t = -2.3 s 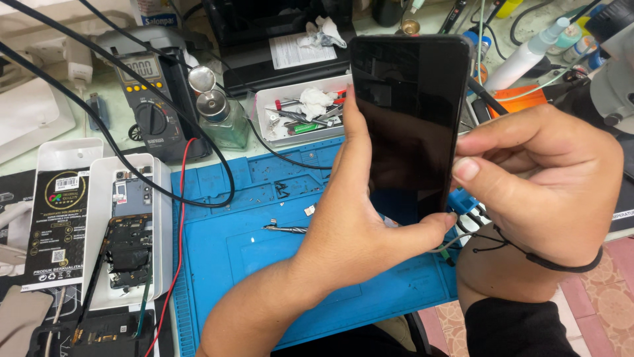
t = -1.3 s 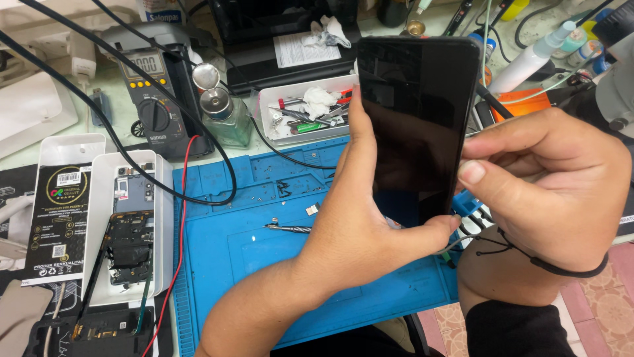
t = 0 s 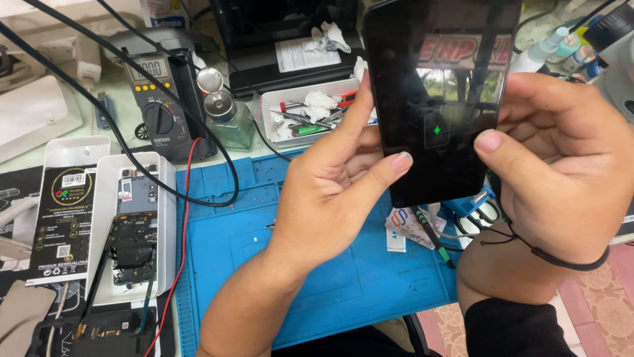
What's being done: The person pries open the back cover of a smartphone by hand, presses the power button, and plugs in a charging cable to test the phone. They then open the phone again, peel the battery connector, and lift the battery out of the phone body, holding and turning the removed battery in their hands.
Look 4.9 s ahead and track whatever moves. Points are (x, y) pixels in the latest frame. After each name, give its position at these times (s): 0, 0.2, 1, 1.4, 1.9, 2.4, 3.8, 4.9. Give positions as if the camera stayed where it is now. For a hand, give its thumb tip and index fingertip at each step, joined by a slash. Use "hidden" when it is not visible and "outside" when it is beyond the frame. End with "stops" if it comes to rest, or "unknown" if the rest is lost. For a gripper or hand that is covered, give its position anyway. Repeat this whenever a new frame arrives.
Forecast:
black smartphone: (439, 104) (441, 104) (437, 105) (377, 161) (328, 293) (327, 296) (308, 297) (270, 304)
white charging cable: (456, 236) (456, 236) (456, 236) (456, 236) (456, 236) (456, 236) (441, 292) hidden
left hand: (402, 165)/(367, 83) (402, 168)/(367, 87) (410, 165)/(371, 79) (277, 212)/(260, 176) (291, 353)/(253, 275) (299, 341)/(271, 266) (296, 334)/(257, 269) (288, 329)/(244, 283)
right hand: (483, 135)/(511, 89) (484, 135)/(512, 90) (467, 135)/(490, 41) (415, 193)/(416, 143) (353, 305)/(341, 299) (359, 323)/(344, 312) (437, 302)/(436, 297) (331, 324)/(319, 314)

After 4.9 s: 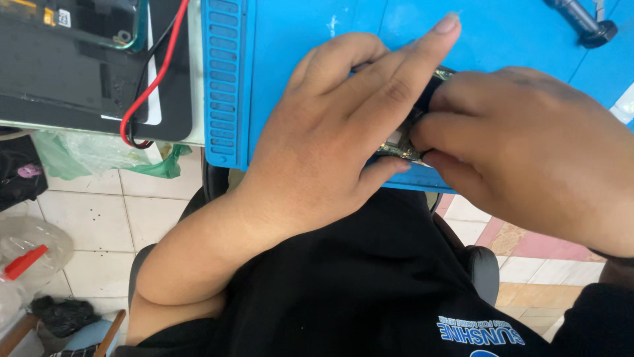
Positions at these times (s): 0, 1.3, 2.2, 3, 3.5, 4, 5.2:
black smartphone: (421, 114) (468, 119) (480, 130) (477, 128) (479, 122) (447, 125) (462, 120)
left hand: (398, 157)/(434, 51) (391, 172)/(432, 55) (378, 155)/(432, 90) (379, 154)/(431, 94) (377, 171)/(432, 86) (383, 166)/(438, 61) (390, 164)/(435, 58)
right hand: (441, 168)/(432, 150) (415, 222)/(438, 212) (415, 207)/(439, 213) (409, 210)/(440, 218) (425, 211)/(445, 197) (485, 133)/(447, 104) (479, 134)/(475, 106)

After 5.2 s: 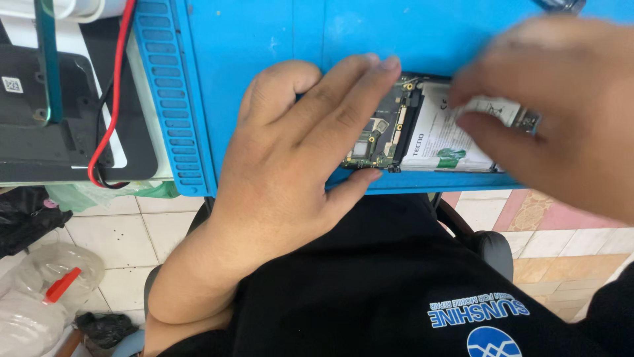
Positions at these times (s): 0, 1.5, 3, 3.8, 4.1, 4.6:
left hand: (370, 173)/(387, 68) (373, 173)/(390, 86) (413, 180)/(445, 121) (421, 174)/(438, 151) (412, 176)/(428, 134) (413, 172)/(420, 108)
right hand: (462, 128)/(451, 101) (421, 82)/(429, 67) (452, 168)/(453, 156) (454, 161)/(457, 164) (450, 170)/(462, 161) (441, 163)/(441, 133)

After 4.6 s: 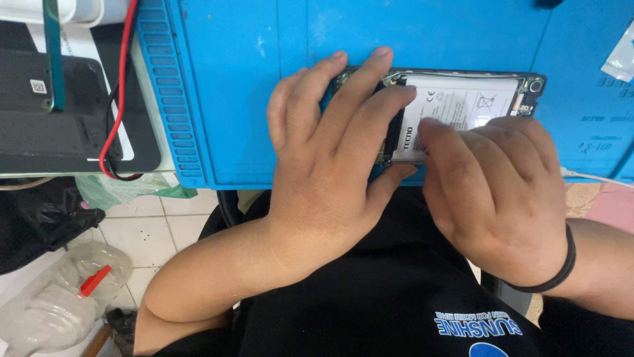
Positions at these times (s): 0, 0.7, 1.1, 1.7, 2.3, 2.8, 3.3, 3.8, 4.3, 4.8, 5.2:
black smartphone: (431, 117) (431, 115) (431, 116) (424, 120) (414, 119) (417, 116) (420, 117) (396, 120) (409, 119) (419, 122) (423, 122)
white Tecno phone battery: (451, 114) (451, 114) (451, 114) (451, 114) (451, 114) (451, 114) (441, 117) (443, 119) stops
left hand: (407, 165)/(406, 97) (415, 158)/(426, 135) (410, 172)/(405, 167) (404, 171)/(399, 167) (398, 171)/(394, 165) (396, 169)/(397, 167) (394, 170)/(388, 168) (382, 170)/(384, 168) (391, 171)/(381, 171) (393, 173)/(377, 177) (394, 172)/(376, 178)
right hand: (434, 154)/(427, 121) (434, 179)/(435, 149) (466, 180)/(472, 143) (462, 168)/(463, 156) (471, 178)/(479, 165) (513, 203)/(533, 177) (431, 172)/(432, 159) (416, 179)/(435, 166) (421, 176)/(440, 166) (429, 174)/(446, 165) (428, 177)/(444, 167)

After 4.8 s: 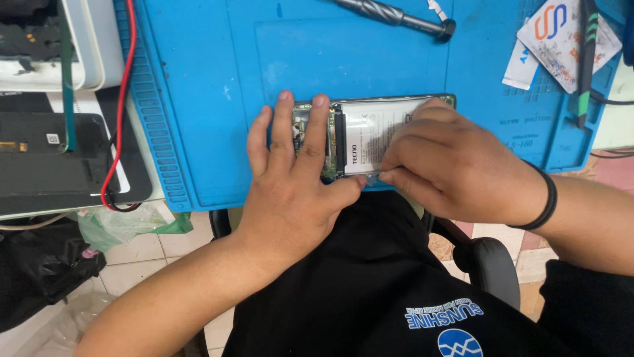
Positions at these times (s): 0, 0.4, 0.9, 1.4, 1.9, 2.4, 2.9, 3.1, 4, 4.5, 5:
white Tecno phone battery: (381, 137) (382, 135) (381, 134) (382, 133) (383, 130) (383, 132) (387, 133) (388, 132) (406, 91) (408, 93) (409, 149)
left hand: (358, 183)/(345, 187) (359, 182)/(344, 189) (358, 183)/(344, 189) (355, 184)/(346, 189) (364, 178)/(348, 176) (364, 182)/(349, 183) (363, 182)/(346, 190) (363, 182)/(346, 190) (358, 182)/(353, 180) (351, 184)/(356, 175) (350, 184)/(353, 175)
right hand: (386, 180)/(397, 170) (386, 182)/(397, 172) (387, 182)/(399, 171) (389, 181)/(400, 170) (394, 178)/(399, 167) (397, 185)/(404, 171) (400, 187)/(407, 173) (404, 187)/(411, 173) (418, 113)/(415, 74) (419, 108)/(399, 83) (432, 140)/(404, 131)

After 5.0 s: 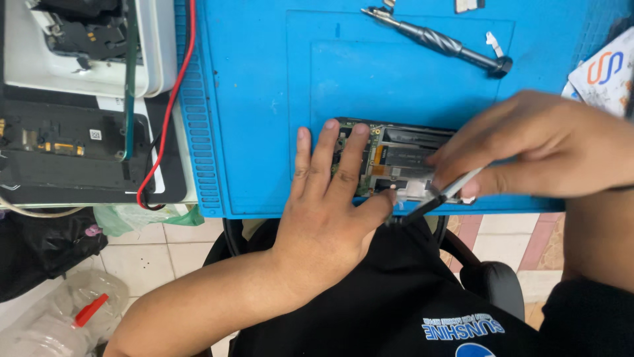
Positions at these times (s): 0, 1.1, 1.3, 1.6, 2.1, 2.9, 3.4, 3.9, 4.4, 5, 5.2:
black smartphone: (408, 163) (367, 138) (354, 133) (287, 95) (274, 80) stops
white Tecno phone battery: (451, 183) (551, 122) (540, 125) (537, 136) (492, 175) (512, 189) (520, 204) (523, 203) (527, 198) stops
left hand: (380, 207)/(386, 198) (389, 231)/(374, 190) (370, 222)/(355, 197) (294, 195)/(278, 179) (405, 207)/(400, 196) (437, 196)/(438, 161) (445, 195)/(446, 177) (445, 193)/(442, 174) (450, 204)/(411, 196) (452, 208)/(417, 196) (446, 203)/(414, 198)
right hand: (472, 176)/(445, 163) (559, 141)/(586, 108) (548, 144)/(578, 112) (536, 157)/(574, 137) (466, 191)/(476, 201) (510, 200)/(573, 138) (490, 214)/(574, 172) (492, 213)/(577, 172) (512, 202)/(567, 147) (512, 199)/(558, 137) (509, 202)/(563, 142)

